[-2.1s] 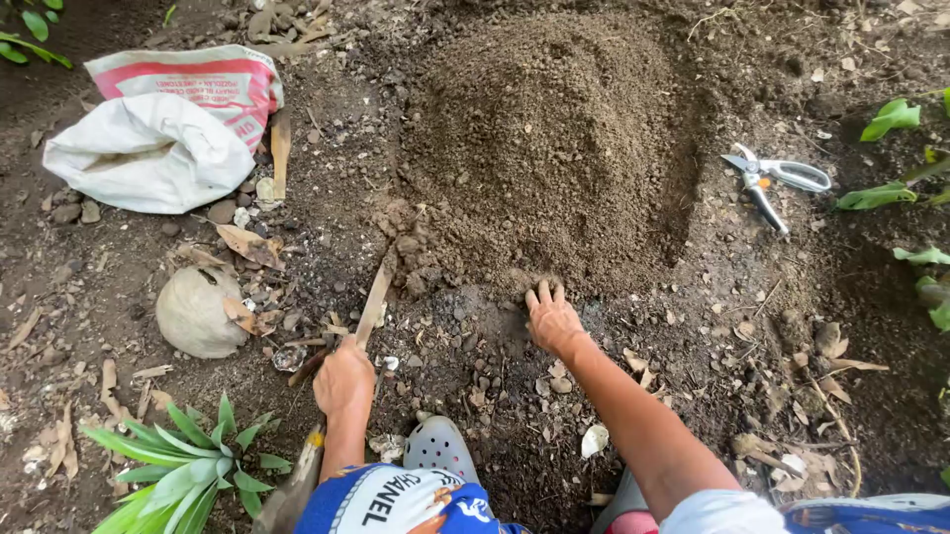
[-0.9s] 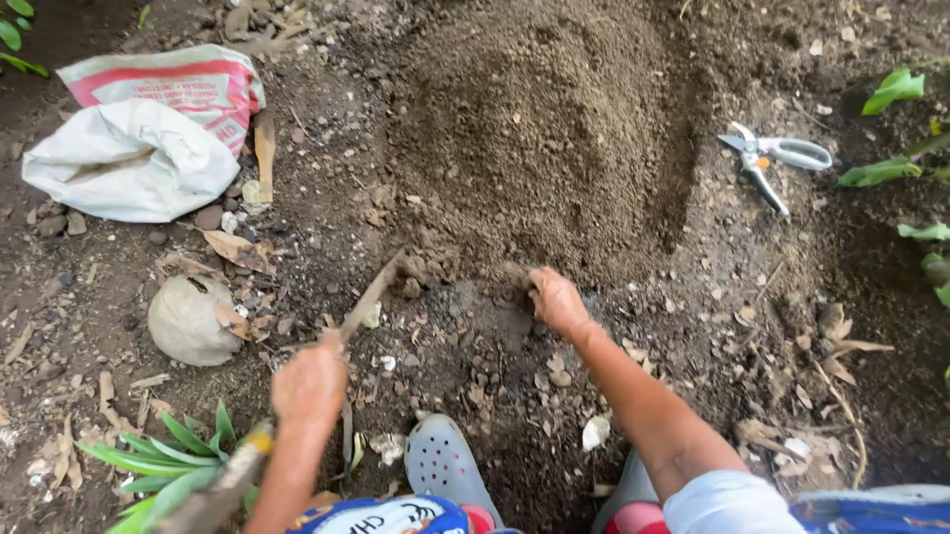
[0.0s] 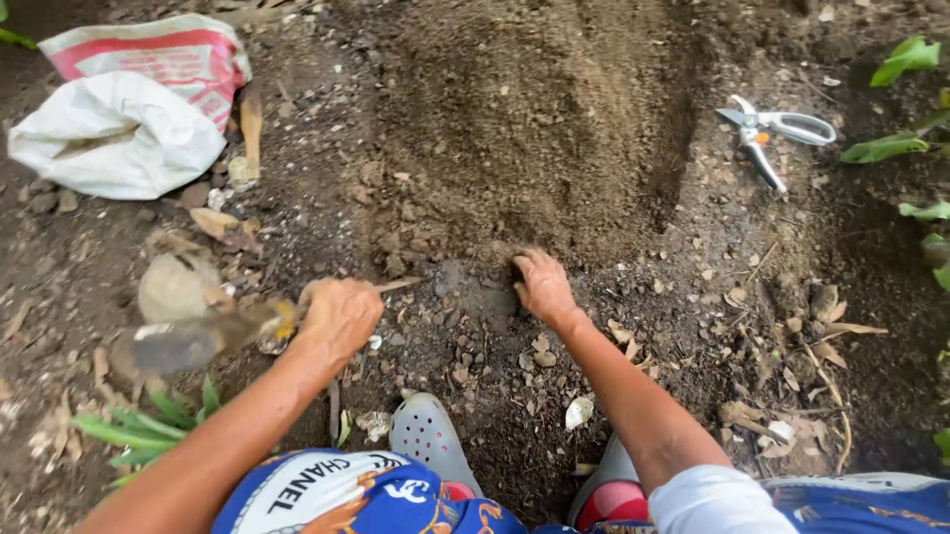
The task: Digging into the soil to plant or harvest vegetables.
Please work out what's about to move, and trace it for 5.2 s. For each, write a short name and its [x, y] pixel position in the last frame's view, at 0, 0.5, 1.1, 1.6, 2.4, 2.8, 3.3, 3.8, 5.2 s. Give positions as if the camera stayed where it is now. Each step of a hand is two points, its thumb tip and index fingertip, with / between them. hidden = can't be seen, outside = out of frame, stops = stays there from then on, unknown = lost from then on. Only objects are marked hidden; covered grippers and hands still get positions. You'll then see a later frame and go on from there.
machete with wooden handle and yellow band: [297, 313] [362, 344] [280, 328] [335, 344] [284, 326] [303, 336] [343, 374] [320, 371] [315, 374]
left hand: [353, 304]/[343, 304] [353, 371]/[353, 351] [304, 322]/[318, 314] [370, 331]/[370, 313] [319, 319]/[330, 310] [363, 325]/[364, 317] [360, 367]/[364, 354] [338, 363]/[346, 349] [336, 360]/[352, 348]
right hand: [517, 285]/[517, 254] [519, 285]/[519, 260] [524, 292]/[517, 262] [519, 292]/[519, 259] [539, 293]/[522, 277] [542, 288]/[540, 275] [524, 312]/[504, 276] [528, 323]/[510, 281] [502, 296]/[515, 264]

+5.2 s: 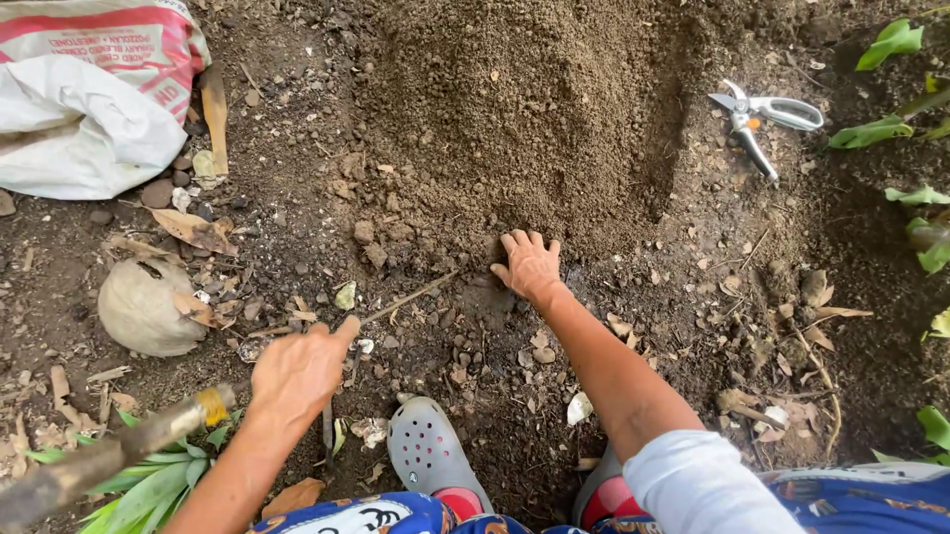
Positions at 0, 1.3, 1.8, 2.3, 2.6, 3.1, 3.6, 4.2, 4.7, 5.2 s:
machete with wooden handle and yellow band: [304, 353] [312, 308] [268, 289] [326, 367] [310, 354] [263, 288] [341, 368] [357, 334] [382, 337] [420, 291]
left hand: [326, 338]/[341, 326] [349, 296]/[352, 299] [338, 279]/[337, 288] [341, 359]/[351, 335] [324, 333]/[337, 320] [318, 285]/[313, 274] [352, 355]/[352, 335] [369, 325]/[369, 310] [389, 340]/[396, 331] [447, 281]/[452, 278]
right hand: [492, 269]/[504, 236] [515, 253]/[510, 241] [474, 272]/[456, 258] [481, 263]/[460, 231] [489, 234]/[475, 203] [463, 255]/[453, 224] [451, 271]/[433, 237] [497, 203]/[507, 203] [528, 279]/[526, 241] [545, 277]/[550, 241]

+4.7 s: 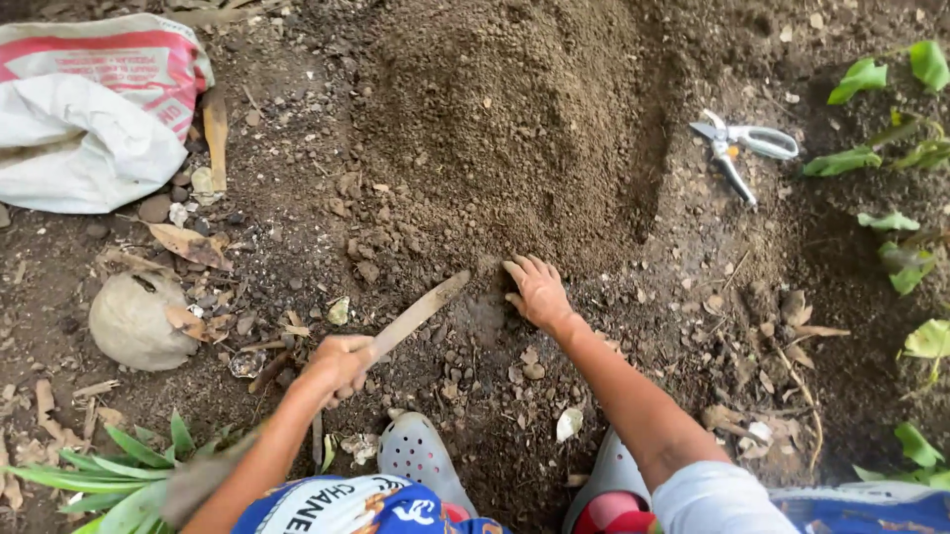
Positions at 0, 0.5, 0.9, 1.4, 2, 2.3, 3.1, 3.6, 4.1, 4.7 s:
machete with wooden handle and yellow band: [364, 353] [402, 308] [327, 264] [429, 292] [511, 318] [520, 322] [529, 351] [572, 370] [602, 366] [611, 357]
left hand: [370, 356]/[378, 346] [429, 298]/[434, 295] [393, 257]/[393, 265] [491, 281]/[501, 268] [565, 310]/[561, 314] [566, 314]/[561, 317] [541, 353]/[543, 332] [571, 379]/[567, 347] [614, 359]/[604, 331] [625, 344]/[613, 314]
right hand: [509, 296]/[507, 260] [525, 295]/[530, 259] [610, 268]/[609, 244] [630, 280]/[623, 266] [619, 310]/[606, 311] [672, 298]/[662, 286] [672, 307]/[669, 282] [661, 313]/[653, 280] [663, 319]/[653, 282] [662, 309]/[656, 279]

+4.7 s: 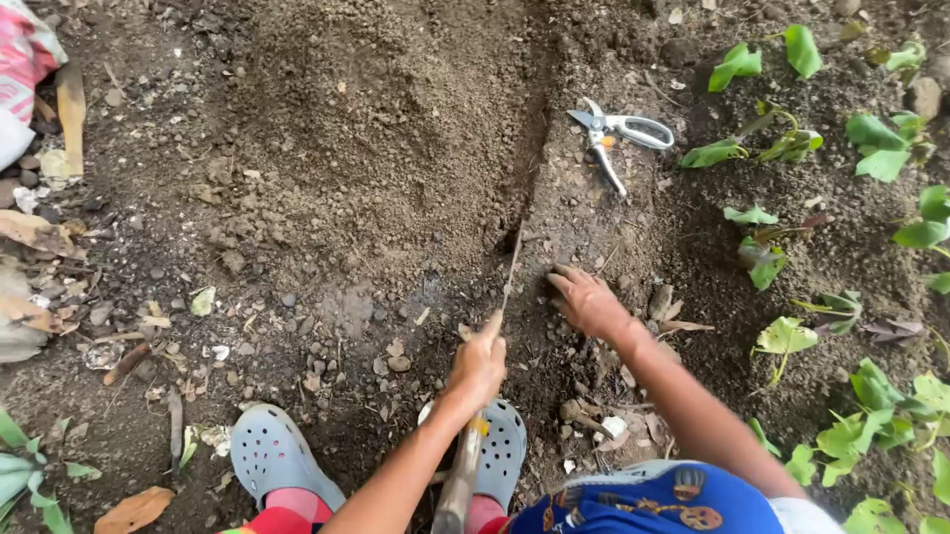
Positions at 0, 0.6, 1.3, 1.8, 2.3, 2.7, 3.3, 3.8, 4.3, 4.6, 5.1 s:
machete with wooden handle and yellow band: [490, 349] [510, 315] [451, 313] [492, 384] [501, 354] [494, 361] [512, 279] [466, 396] [482, 422] [513, 399] [513, 384]
left hand: [501, 337]/[497, 306] [518, 307]/[511, 283] [459, 304]/[460, 279] [498, 371]/[498, 341] [510, 346]/[502, 315] [503, 360]/[496, 328] [521, 258]/[518, 235] [470, 399]/[472, 362] [489, 414]/[491, 379] [517, 370]/[523, 399] [515, 358]/[506, 331]
right hand: [551, 301]/[548, 271] [543, 261]/[547, 232] [544, 269]/[544, 242] [541, 276]/[541, 270] [550, 264]/[556, 255] [553, 281]/[560, 254] [561, 284]/[558, 251] [559, 282]/[551, 254] [550, 286]/[545, 260] [553, 278]/[541, 255] [551, 286]/[541, 254]

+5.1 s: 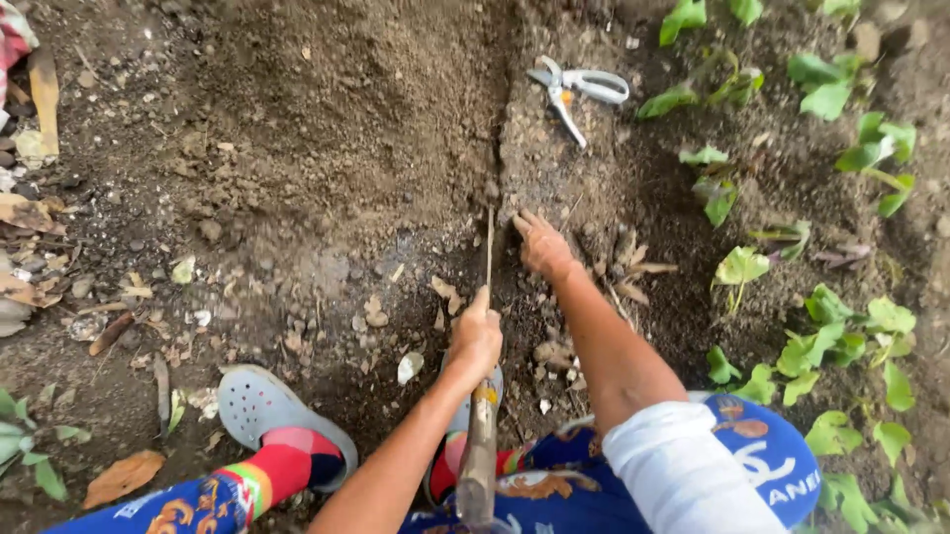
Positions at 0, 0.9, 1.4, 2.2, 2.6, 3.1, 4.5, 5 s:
machete with wooden handle and yellow band: [487, 334] [501, 311] [490, 316] [483, 293] [490, 287] [481, 237] [484, 358] [488, 351]
left hand: [488, 309]/[480, 284] [499, 288]/[496, 286] [496, 307]/[486, 281] [487, 294]/[482, 260] [502, 260]/[497, 257] [492, 199]/[492, 183] [492, 347]/[484, 320] [498, 347]/[486, 310]

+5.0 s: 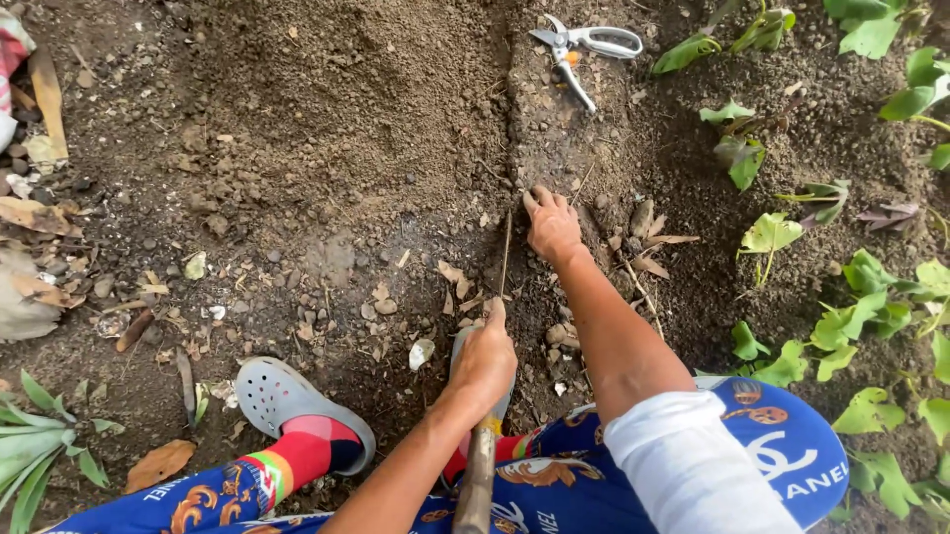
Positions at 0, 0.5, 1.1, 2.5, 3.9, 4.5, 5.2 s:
machete with wooden handle and yellow band: [494, 341] [385, 334] [290, 253] [309, 230] [413, 237] [398, 236] [366, 241]
left hand: [504, 338]/[492, 299] [393, 336]/[409, 293] [353, 242]/[369, 223] [357, 230]/[357, 239] [438, 224]/[439, 224] [424, 234]/[434, 203] [383, 230]/[395, 220]
right hand: [543, 228]/[525, 193] [534, 228]/[525, 200] [526, 205]/[514, 190] [543, 215]/[540, 193] [532, 201]/[530, 164] [514, 195]/[519, 176] [504, 153]/[500, 125]

